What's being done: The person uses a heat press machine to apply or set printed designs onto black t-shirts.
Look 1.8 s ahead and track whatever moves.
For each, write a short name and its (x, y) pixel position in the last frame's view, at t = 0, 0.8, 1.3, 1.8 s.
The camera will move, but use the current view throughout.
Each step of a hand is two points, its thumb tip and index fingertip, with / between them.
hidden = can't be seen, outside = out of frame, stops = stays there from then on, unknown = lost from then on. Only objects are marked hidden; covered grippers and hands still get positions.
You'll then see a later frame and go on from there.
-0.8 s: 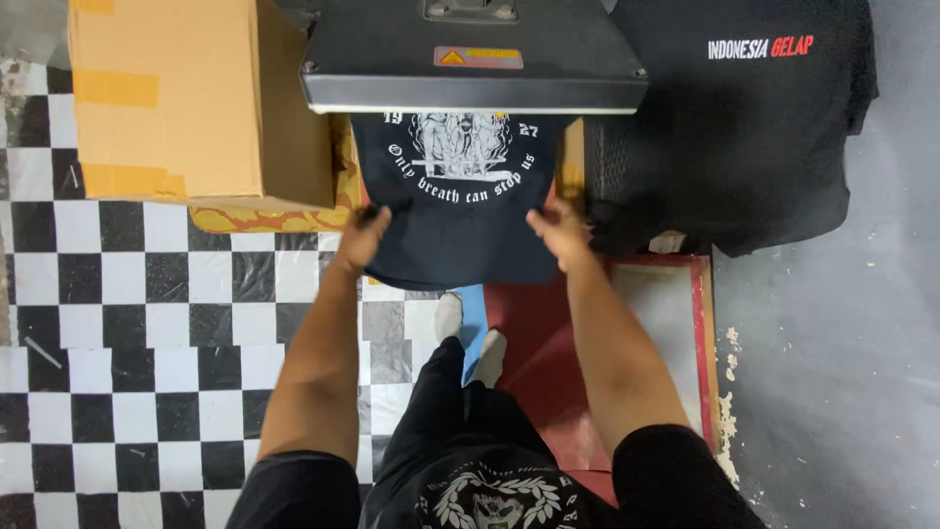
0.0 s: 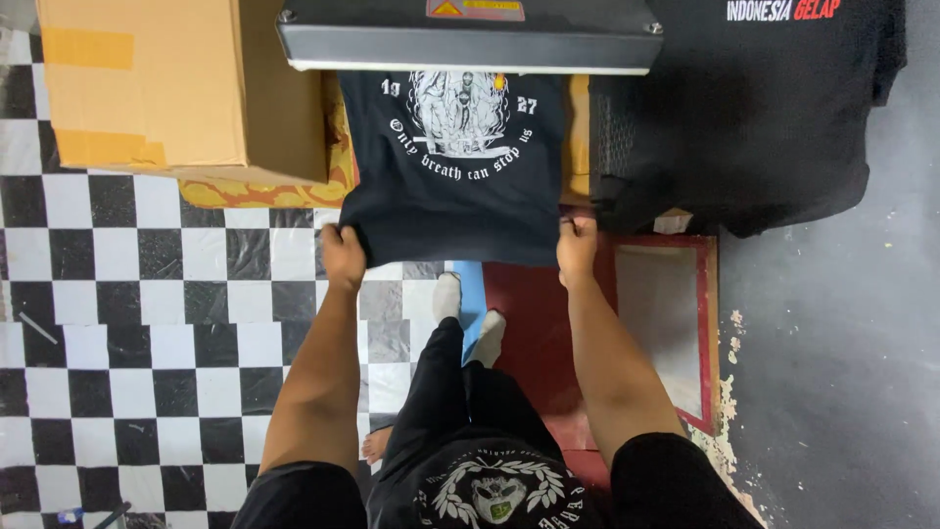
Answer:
black t-shirt with white Forever Green print: (457, 144) (451, 183) (458, 174) (446, 129)
left hand: (347, 223)/(341, 222) (355, 275)/(336, 275) (374, 233)/(360, 235) (416, 281)/(405, 271)
right hand: (564, 217)/(565, 223) (544, 261)/(556, 252) (541, 235)/(546, 229) (516, 246)/(536, 227)

